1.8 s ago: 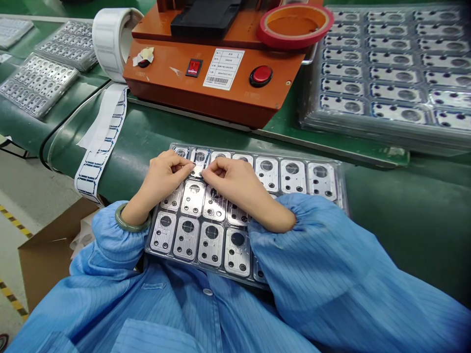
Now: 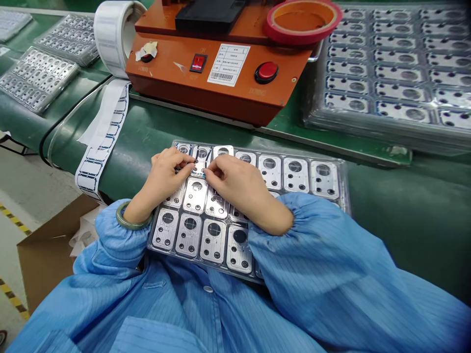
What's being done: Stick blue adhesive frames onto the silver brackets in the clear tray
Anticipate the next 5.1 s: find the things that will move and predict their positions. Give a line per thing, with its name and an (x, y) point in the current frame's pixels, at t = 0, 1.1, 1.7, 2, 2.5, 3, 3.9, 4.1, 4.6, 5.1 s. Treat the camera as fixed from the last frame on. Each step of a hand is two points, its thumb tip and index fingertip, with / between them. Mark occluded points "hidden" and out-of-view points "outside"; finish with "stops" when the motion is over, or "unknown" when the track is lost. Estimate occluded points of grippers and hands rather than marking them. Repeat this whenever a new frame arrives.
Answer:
silver bracket: (201, 162) (197, 159) (193, 152) (186, 160) (186, 165) (181, 177) (172, 190) (173, 190) (170, 196) (171, 199)
blue adhesive frame: (201, 160) (198, 154) (194, 161) (187, 166) (188, 169) (182, 179) (172, 190) (173, 191) (170, 196) (170, 200)
left hand: (192, 165)/(195, 163) (188, 163)/(188, 159) (175, 194)/(155, 158) (169, 185)/(176, 161) (177, 183)/(178, 169) (167, 182)/(175, 176) (161, 188)/(165, 175) (159, 193)/(168, 178) (150, 191)/(168, 190) (151, 193)/(169, 195)
right hand: (208, 170)/(211, 176) (210, 165)/(208, 169) (209, 181)/(210, 185) (203, 188)/(206, 192) (205, 188)/(203, 196) (196, 199)/(195, 209) (191, 210)/(190, 216) (190, 209)/(189, 216) (188, 213)/(186, 218) (186, 215)/(184, 218)

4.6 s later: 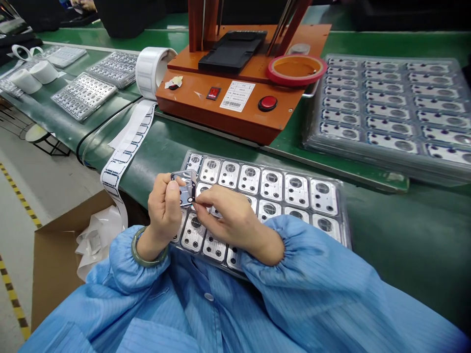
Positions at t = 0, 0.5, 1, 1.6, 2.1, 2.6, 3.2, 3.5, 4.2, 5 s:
silver bracket: (185, 189) (184, 193) (187, 191) (194, 213) (247, 250) (254, 252) (264, 261) stops
blue adhesive frame: (185, 189) (184, 193) (187, 191) (195, 213) (248, 250) (255, 253) (265, 261) stops
black tweezers: hidden hidden hidden hidden hidden (357, 220) (370, 236) (348, 235) (330, 229) (330, 231)
left hand: (171, 182)/(183, 185) (172, 183)/(183, 190) (174, 181)/(184, 188) (181, 196)/(189, 206) (242, 230)/(243, 239) (251, 232)/(256, 237) (255, 241)/(264, 237) (256, 243)/(267, 238) (258, 245)/(265, 241) (259, 243)/(266, 243)
right hand: (198, 205)/(196, 208) (195, 208)/(194, 210) (199, 207)/(198, 212) (351, 203)/(362, 213) (350, 230)/(356, 229) (356, 239)/(357, 230) (336, 235)/(357, 227) (320, 235)/(335, 228) (307, 227)/(319, 225) (302, 228)/(319, 227)

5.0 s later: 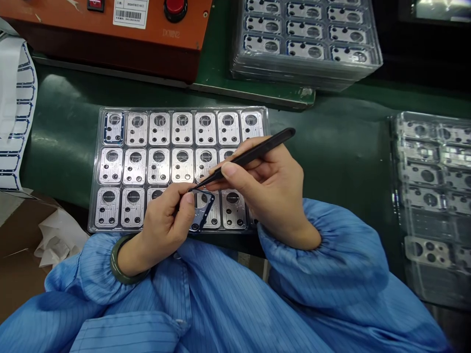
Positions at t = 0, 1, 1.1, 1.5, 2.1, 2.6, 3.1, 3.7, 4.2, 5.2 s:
black tweezers: (244, 159) (291, 171) (285, 174) (282, 178) (279, 178) (267, 170) (266, 167) (265, 166) (266, 168) (275, 182)
left hand: (190, 195)/(199, 191) (183, 192)/(193, 195) (183, 192)/(194, 194) (184, 192)/(195, 192) (183, 191)/(194, 193) (184, 193)/(193, 182) (186, 192)/(196, 187) (192, 196)/(198, 191) (192, 196)/(196, 191) (189, 194)/(192, 198)
right hand: (219, 165)/(236, 158) (247, 178)/(269, 163) (241, 181)/(263, 167) (238, 186)/(257, 174) (233, 185)/(254, 176) (233, 178)/(252, 168) (235, 172)/(255, 161) (239, 170)/(256, 160) (237, 171)/(255, 163) (228, 183)/(251, 178)

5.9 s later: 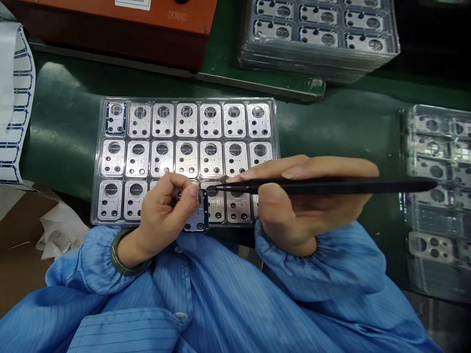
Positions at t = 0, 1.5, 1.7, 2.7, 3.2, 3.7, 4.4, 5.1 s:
silver bracket: (194, 210) (197, 204) (197, 202) (198, 210) (199, 208) (202, 205) (201, 193) (196, 196)
blue adhesive frame: (196, 210) (197, 204) (197, 202) (200, 210) (201, 208) (203, 205) (201, 193) (196, 196)
black tweezers: (324, 186) (236, 181) (239, 178) (237, 180) (265, 172) (288, 166) (258, 169) (250, 177)
left hand: (198, 187)/(191, 197) (180, 179)/(198, 183) (182, 180)/(196, 178) (194, 185)/(194, 191) (192, 183)/(192, 191) (194, 185)/(197, 190) (198, 195)/(198, 174) (192, 190)/(197, 182)
right hand: (252, 184)/(292, 171) (205, 182)/(211, 192) (209, 179)/(214, 188) (210, 177)/(215, 189) (298, 141)/(243, 163) (285, 157)/(258, 166) (221, 168)/(220, 184) (217, 189)/(218, 195)

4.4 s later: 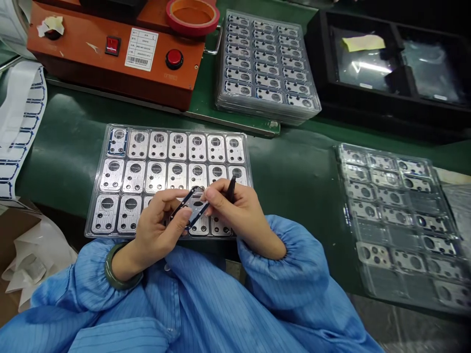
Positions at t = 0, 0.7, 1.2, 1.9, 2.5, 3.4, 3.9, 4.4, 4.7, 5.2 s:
silver bracket: (188, 209) (184, 211) (184, 214) (185, 215) (184, 215) (185, 216) (187, 218) (185, 217) (185, 215) (157, 175)
blue adhesive frame: (188, 209) (184, 211) (184, 214) (185, 215) (184, 215) (185, 216) (187, 218) (185, 217) (185, 215) (157, 175)
black tweezers: (230, 190) (226, 196) (226, 197) (224, 200) (227, 201) (229, 202) (225, 204) (226, 203) (228, 202) (247, 183)
left hand: (186, 211)/(186, 193) (181, 206)/(185, 199) (184, 206)/(188, 201) (184, 209)/(189, 204) (184, 208)/(186, 203) (185, 209)/(187, 205) (187, 212)/(190, 207) (184, 209)/(186, 204) (183, 208)/(186, 203) (154, 184)/(141, 158)
right hand: (203, 188)/(204, 202) (201, 205)/(202, 211) (202, 210)/(206, 215) (204, 218)/(208, 217) (203, 218)/(206, 218) (204, 220)/(209, 220) (208, 227)/(212, 223) (204, 225)/(208, 222) (206, 220)/(208, 218) (221, 180)/(216, 194)

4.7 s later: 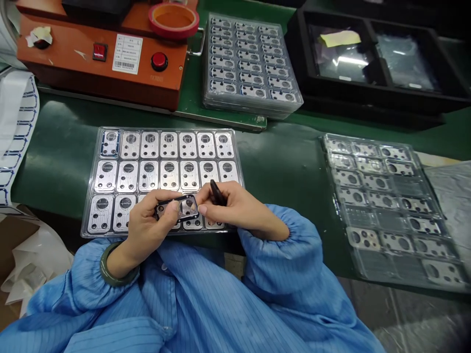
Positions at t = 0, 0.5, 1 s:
silver bracket: (177, 209) (148, 172) (128, 144)
blue adhesive frame: (177, 209) (148, 172) (128, 144)
black tweezers: (217, 193) (234, 174) (278, 165)
left hand: (176, 202)/(178, 197) (146, 180)/(132, 156) (132, 153)/(123, 139)
right hand: (197, 212)/(199, 210) (209, 172)/(207, 187) (257, 161)/(252, 171)

